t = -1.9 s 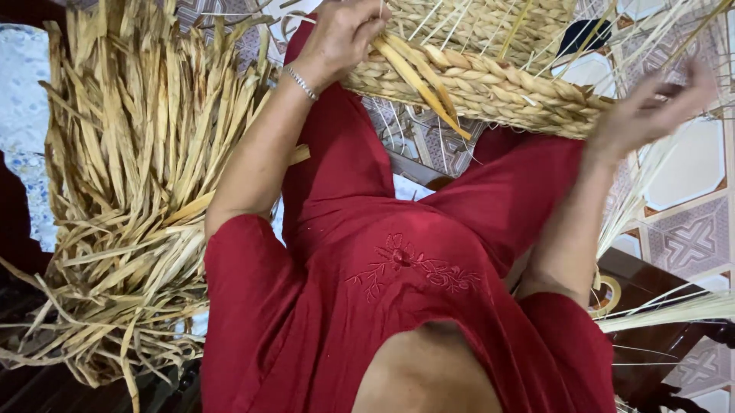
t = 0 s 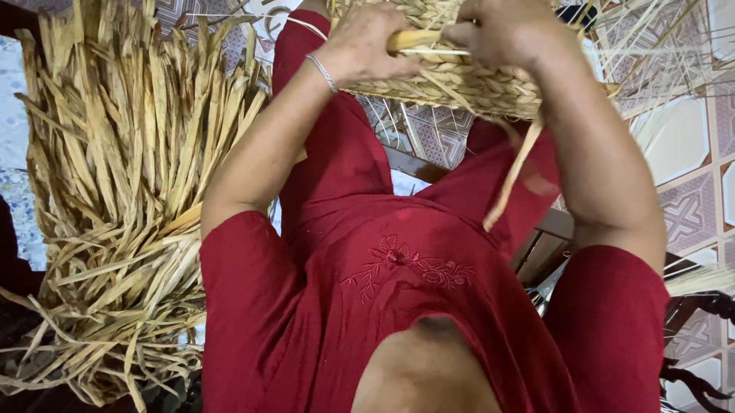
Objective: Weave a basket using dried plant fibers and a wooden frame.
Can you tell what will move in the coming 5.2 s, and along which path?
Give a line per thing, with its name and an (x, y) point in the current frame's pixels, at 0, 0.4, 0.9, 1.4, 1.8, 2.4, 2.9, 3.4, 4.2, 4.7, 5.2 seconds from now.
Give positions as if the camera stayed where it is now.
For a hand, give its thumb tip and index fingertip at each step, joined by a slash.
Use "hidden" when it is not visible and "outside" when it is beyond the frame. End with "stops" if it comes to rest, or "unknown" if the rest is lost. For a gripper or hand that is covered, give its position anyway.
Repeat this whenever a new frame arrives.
woven fiber basket with upright spokes: (454, 60) (455, 54) (454, 56) (455, 53) (461, 49) (464, 49) (462, 50) (460, 52) (461, 52) (472, 50) (458, 56)
left hand: (417, 59)/(399, 41) (392, 46)/(395, 39) (392, 21)/(386, 13) (392, 16)/(387, 2) (406, 39)/(427, 18) (425, 48)/(424, 26) (424, 33)/(417, 27) (407, 35)/(412, 30) (388, 23)/(389, 13) (402, 53)/(401, 49) (405, 22)/(403, 15)
right hand: (453, 29)/(466, 26) (434, 45)/(443, 37) (429, 53)/(452, 49) (459, 59)/(473, 53) (470, 49)/(469, 51) (477, 28)/(474, 10) (486, 28)/(513, 25) (550, 59)/(577, 61) (685, 65)/(699, 47) (426, 48)/(451, 37) (446, 63)/(465, 61)

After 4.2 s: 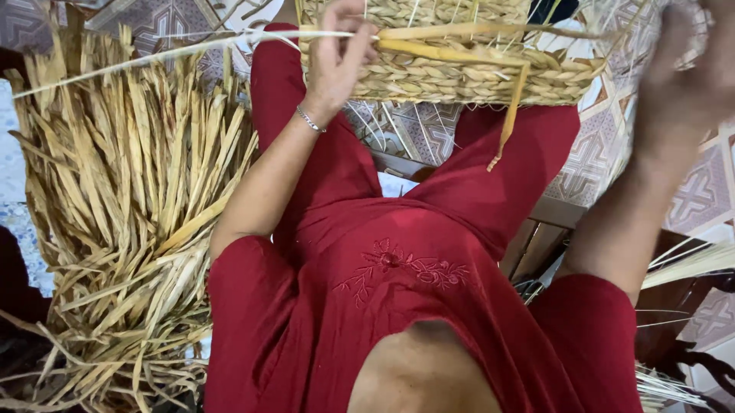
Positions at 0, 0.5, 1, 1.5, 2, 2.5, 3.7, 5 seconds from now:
woven fiber basket with upright spokes: (436, 48) (446, 45) (436, 52) (420, 52) (418, 52) (416, 50) (449, 44) (451, 43)
long dried plant fiber strand: hidden hidden hidden hidden hidden (257, 97) (488, 28) (513, 81)
left hand: (361, 28)/(361, 18) (377, 55)/(376, 52) (380, 24)/(377, 18) (379, 37)/(382, 1) (256, 111)/(252, 106) (248, 108)/(253, 109) (386, 31)/(380, 27) (390, 19)/(384, 18)
right hand: (663, 37)/(675, 17) (400, 48)/(424, 34) (424, 61)/(443, 56) (409, 88)/(406, 61) (410, 77)/(394, 49) (392, 63)/(388, 53) (519, 41)/(522, 29) (431, 69)/(450, 40)

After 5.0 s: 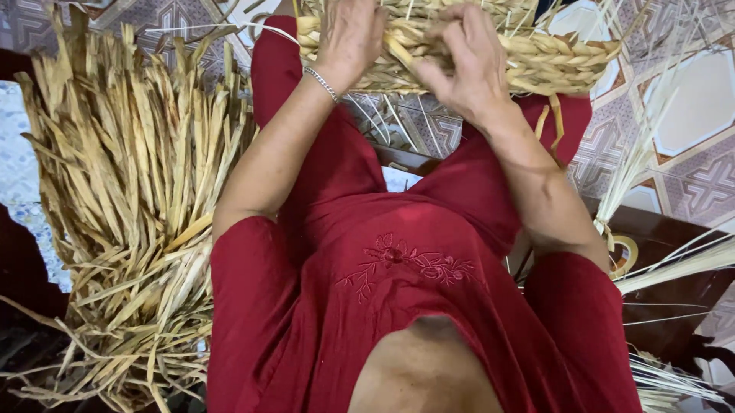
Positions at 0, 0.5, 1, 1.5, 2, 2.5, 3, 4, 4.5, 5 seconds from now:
long dried plant fiber strand: (505, 75) (520, 11) (555, 21) (521, 35) (518, 42) hidden hidden hidden hidden hidden
left hand: (380, 13)/(375, 11) (388, 38)/(412, 18) (417, 37)/(406, 26) (396, 40)/(398, 36) (404, 11)/outside (401, 35)/(434, 2) (443, 30)/(425, 27) (416, 18)/outside (421, 29)/(443, 9) (457, 34)/(440, 27)
right hand: (421, 64)/(438, 34) (477, 28)/(477, 8) (477, 15)/(492, 14) (436, 28)/(464, 16) (443, 62)/(468, 39) (497, 44)/(501, 36) (499, 25)/(513, 14) (540, 70)/(548, 60) (483, 75)/(496, 66) (502, 27)/(515, 27)

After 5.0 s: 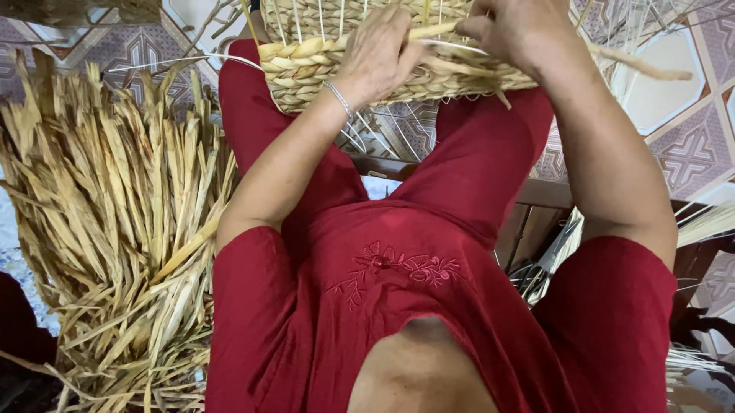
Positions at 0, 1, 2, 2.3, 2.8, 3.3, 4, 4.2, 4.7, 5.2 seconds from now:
left hand: (420, 41)/(403, 36) (402, 14)/(390, 1) (408, 20)/(404, 1) (415, 15)/outside (434, 10)/(413, 24) (432, 8)/(414, 17) (423, 15)/(401, 7) (423, 15)/outside (423, 30)/(453, 11) (446, 41)/(446, 26)
right hand: (462, 29)/(476, 28) (456, 46)/(474, 41) (502, 17)/outside outside outside/(446, 1) (471, 66)/(464, 52) (653, 68)/(654, 52) (564, 79)/(560, 71) unknown

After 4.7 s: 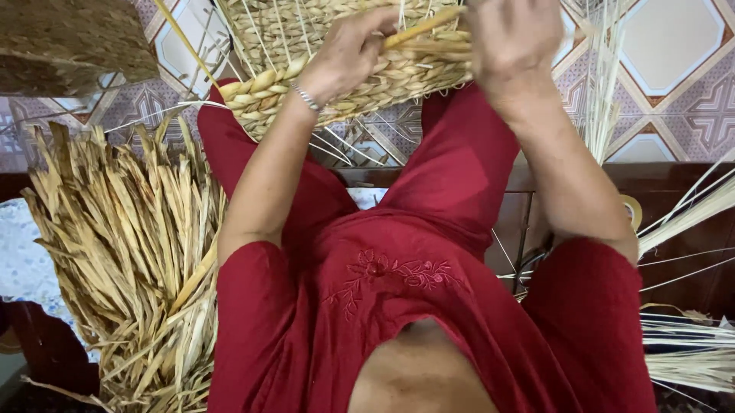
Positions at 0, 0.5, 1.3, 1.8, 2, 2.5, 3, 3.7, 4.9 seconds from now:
left hand: (376, 38)/(401, 15) (401, 45)/(397, 31) (383, 21)/(372, 13) (397, 36)/(419, 23) (414, 66)/(411, 50) (405, 39)/(409, 27) (400, 45)/(397, 38) (385, 31)/(398, 33) (402, 30)/(389, 21)

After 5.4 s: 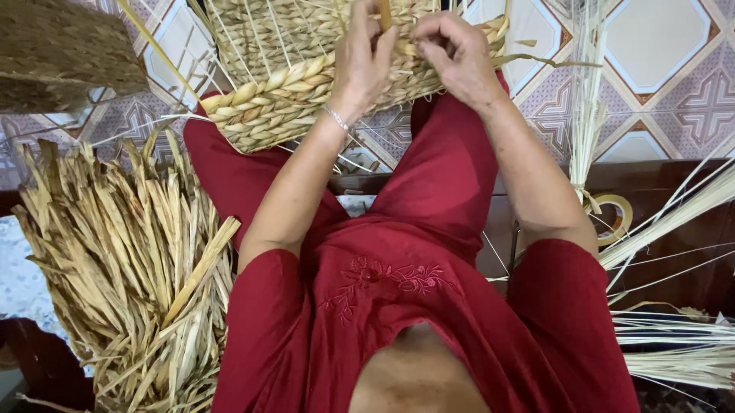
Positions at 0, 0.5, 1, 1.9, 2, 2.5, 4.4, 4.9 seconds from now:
left hand: (393, 25)/outside (416, 42)/(410, 33) (406, 21)/(392, 4) (444, 59)/(422, 46) (443, 41)/(430, 28) (417, 44)/(416, 43) (431, 39)/(435, 35) outside/(422, 25)
right hand: (422, 45)/(417, 36) (445, 19)/(454, 13) (463, 28)/(479, 13) (477, 17)/(477, 8) (473, 23)/(480, 26) (450, 27)/(472, 17) unknown

